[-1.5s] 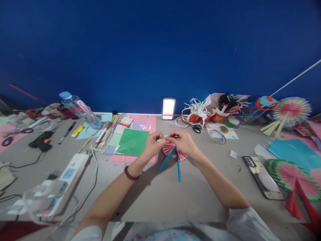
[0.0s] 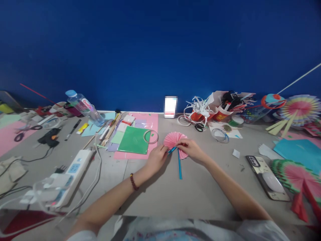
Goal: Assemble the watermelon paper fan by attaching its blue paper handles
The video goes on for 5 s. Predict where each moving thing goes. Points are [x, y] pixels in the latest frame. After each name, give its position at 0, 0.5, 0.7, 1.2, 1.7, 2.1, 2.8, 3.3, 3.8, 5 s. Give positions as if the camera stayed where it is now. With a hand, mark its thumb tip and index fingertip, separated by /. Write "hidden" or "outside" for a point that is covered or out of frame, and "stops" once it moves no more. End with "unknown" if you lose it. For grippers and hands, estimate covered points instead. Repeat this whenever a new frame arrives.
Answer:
right hand: [178, 145]/[175, 147] [175, 143]/[172, 139] [174, 144]/[171, 140] [174, 143]/[170, 141] [175, 144]/[172, 143] [174, 145]/[171, 143] [173, 145]/[171, 143] [174, 143]/[171, 142] [173, 145]/[170, 143] [173, 151]/[169, 147]

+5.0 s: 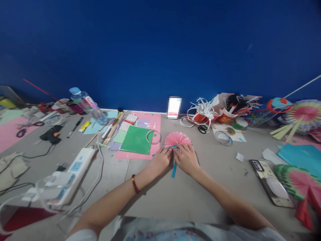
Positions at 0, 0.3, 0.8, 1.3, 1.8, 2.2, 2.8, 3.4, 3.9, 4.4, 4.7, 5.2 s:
right hand: [175, 153]/[172, 148] [177, 152]/[174, 148] [174, 153]/[172, 149] [174, 152]/[172, 149] [173, 151]/[172, 150] stops

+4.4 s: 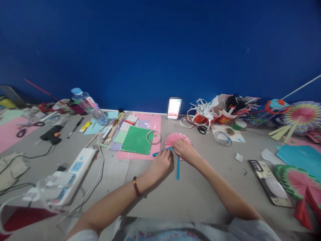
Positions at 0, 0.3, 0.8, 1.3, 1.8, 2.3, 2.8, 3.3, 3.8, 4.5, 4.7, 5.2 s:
right hand: [174, 147]/[174, 149] [174, 148]/[172, 148] [173, 149]/[172, 150] [173, 148]/[173, 150] [174, 147]/[174, 149] [173, 147]/[173, 150] [175, 147]/[174, 150] [173, 148]/[174, 149] [173, 147]/[173, 150] [178, 145]/[176, 147] [179, 144]/[177, 146] [180, 144]/[179, 146]

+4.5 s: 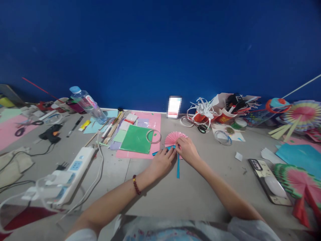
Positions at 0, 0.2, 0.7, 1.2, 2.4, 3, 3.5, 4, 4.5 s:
small white tape backing scrap: hidden hidden [178, 142] [196, 137] [193, 134] stops
left hand: [169, 160]/[175, 151] [169, 160]/[174, 151] [168, 158]/[175, 150] [168, 152]/[171, 148] [164, 147]/[166, 147] [166, 146]/[165, 147] [166, 147]/[166, 148] [165, 147]/[166, 148] [165, 148]/[165, 150]
right hand: [177, 144]/[176, 146] [179, 143]/[177, 146] [180, 143]/[179, 145] [197, 137]/[196, 138] [172, 146]/[172, 145] [171, 145]/[171, 145] [169, 146]/[170, 147] [172, 146]/[172, 148] [170, 147]/[170, 149]

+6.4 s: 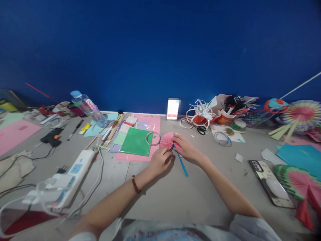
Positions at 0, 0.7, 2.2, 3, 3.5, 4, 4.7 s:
left hand: [172, 156]/[173, 156] [170, 154]/[174, 154] [176, 161]/[178, 154] [177, 160]/[180, 151] [177, 163]/[179, 153] stops
right hand: [175, 148]/[170, 140] [180, 151]/[176, 141] [183, 152]/[178, 151] [182, 154]/[179, 152] [183, 153]/[180, 151] [184, 151]/[178, 149] [186, 159]/[179, 151]

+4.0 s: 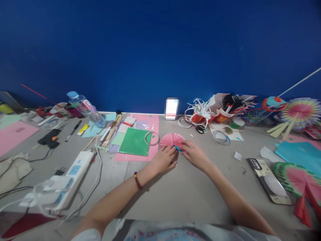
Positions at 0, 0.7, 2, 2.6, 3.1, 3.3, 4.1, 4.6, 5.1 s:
thin white tape roll: [152, 139] [152, 139] [153, 139] [163, 141] [164, 141] [164, 141] [163, 145] [161, 146] [152, 136]
left hand: [176, 163]/[180, 152] [178, 163]/[180, 152] [155, 144]/[156, 144] [166, 143]/[167, 142] [167, 145]/[170, 141] [167, 145]/[169, 143] [167, 146]/[169, 147] [166, 147]/[163, 151] [153, 138]/[154, 140]
right hand: [183, 151]/[177, 148] [185, 159]/[178, 151] [190, 154]/[187, 155] [168, 145]/[166, 135] [170, 142]/[168, 138] [171, 142]/[171, 139] [167, 145]/[165, 145] [168, 146]/[165, 148] [179, 139]/[175, 137]

